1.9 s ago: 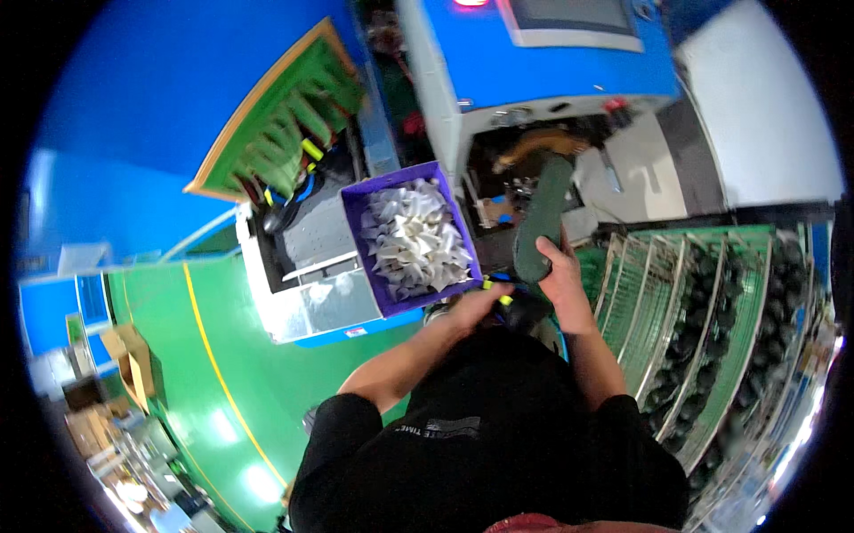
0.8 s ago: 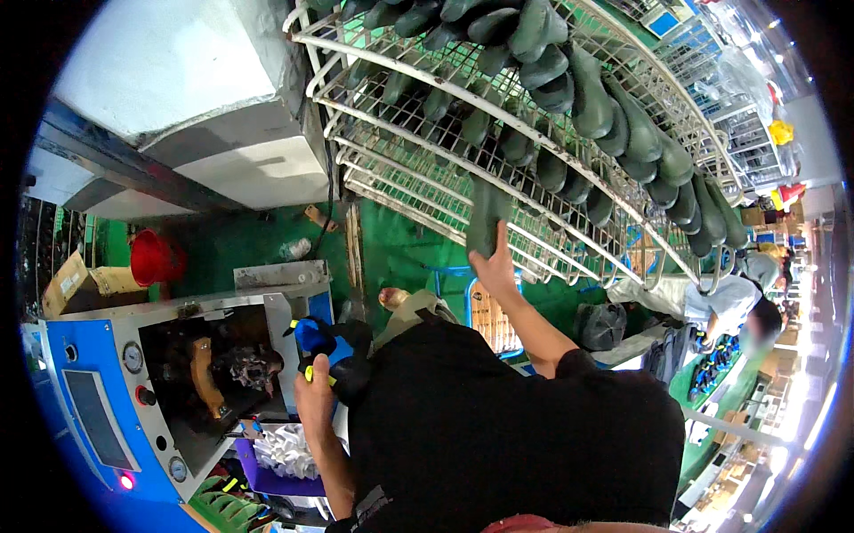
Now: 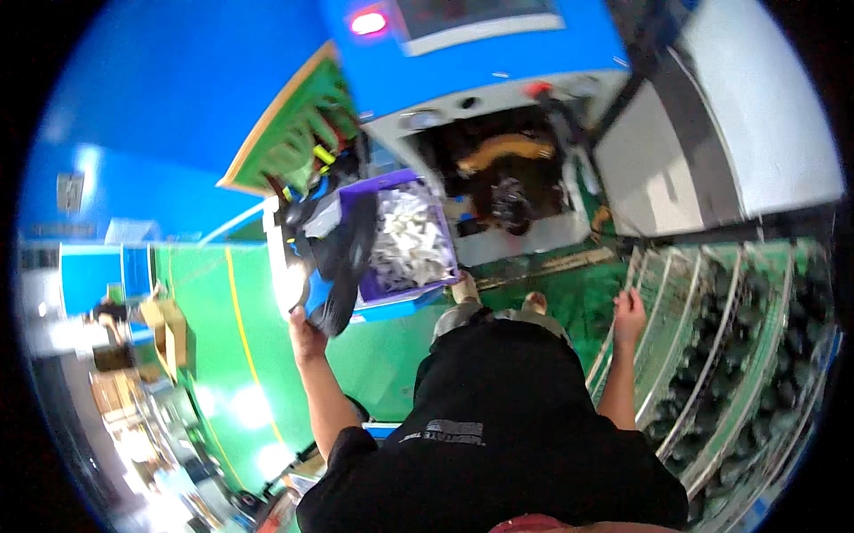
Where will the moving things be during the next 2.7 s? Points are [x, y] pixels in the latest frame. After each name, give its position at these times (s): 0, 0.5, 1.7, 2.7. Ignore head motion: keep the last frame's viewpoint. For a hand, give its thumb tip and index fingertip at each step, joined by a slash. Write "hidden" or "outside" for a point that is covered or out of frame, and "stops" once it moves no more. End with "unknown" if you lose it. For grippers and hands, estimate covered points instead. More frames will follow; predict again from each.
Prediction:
black and blue shoe with yellow tabs: [338, 263] [308, 284] [312, 291] [312, 291]
black and blue shoe with yellow tabs: [302, 207] [302, 207] [418, 226] [554, 252]
dark green shoe last: hidden hidden [365, 232] [516, 224]
left hand: [299, 306]/[310, 289] [326, 273]/[313, 253] [402, 308]/[387, 241] [495, 253]/[483, 252]
right hand: [623, 295]/[628, 289] [429, 114]/[429, 77] [408, 256]/[404, 196] [547, 240]/[565, 193]

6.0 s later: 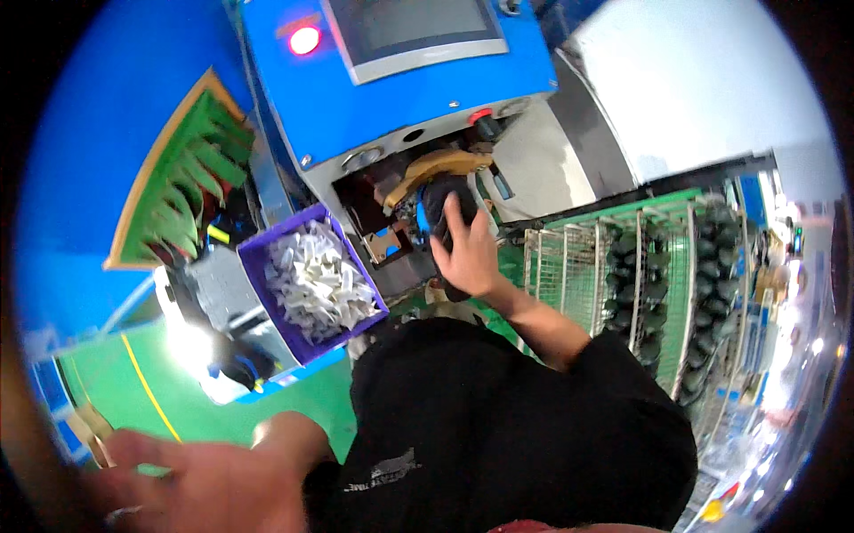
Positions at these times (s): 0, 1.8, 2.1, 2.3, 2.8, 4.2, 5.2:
black and blue shoe with yellow tabs: [243, 361] [243, 361] [243, 361] [243, 361] [244, 410] hidden hidden
black and blue shoe with yellow tabs: [450, 227] [452, 327] [322, 350] [251, 337] [272, 375] hidden hidden
black and blue shoe with yellow tabs: [231, 232] [231, 232] [231, 232] [231, 232] [231, 232] [226, 236] [392, 287]
left hand: outside [427, 334]/[412, 325] [302, 400]/[297, 368] [275, 378]/[259, 369] [303, 403]/[292, 408] [252, 236]/[237, 246] [372, 296]/[366, 307]
right hand: [436, 240]/[452, 194] [597, 365]/[603, 365] [556, 346]/[550, 347] [513, 305]/[508, 300] [477, 274]/[474, 262] [385, 174]/[383, 124] [400, 282]/[394, 200]

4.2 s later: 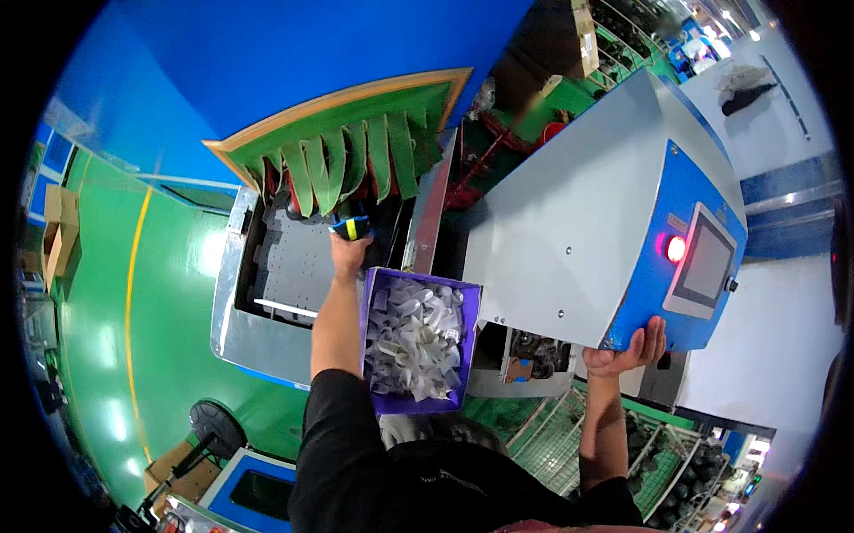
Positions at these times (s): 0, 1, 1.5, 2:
black and blue shoe with yellow tabs: [352, 220] [547, 424] [567, 448] [581, 393]
left hand: [370, 237]/[346, 230] [500, 412]/[483, 414] [537, 416]/[517, 412] [479, 409]/[469, 403]
right hand: [608, 354]/[640, 326] [546, 426]/[577, 359] [572, 443]/[568, 403] [569, 376]/[609, 339]

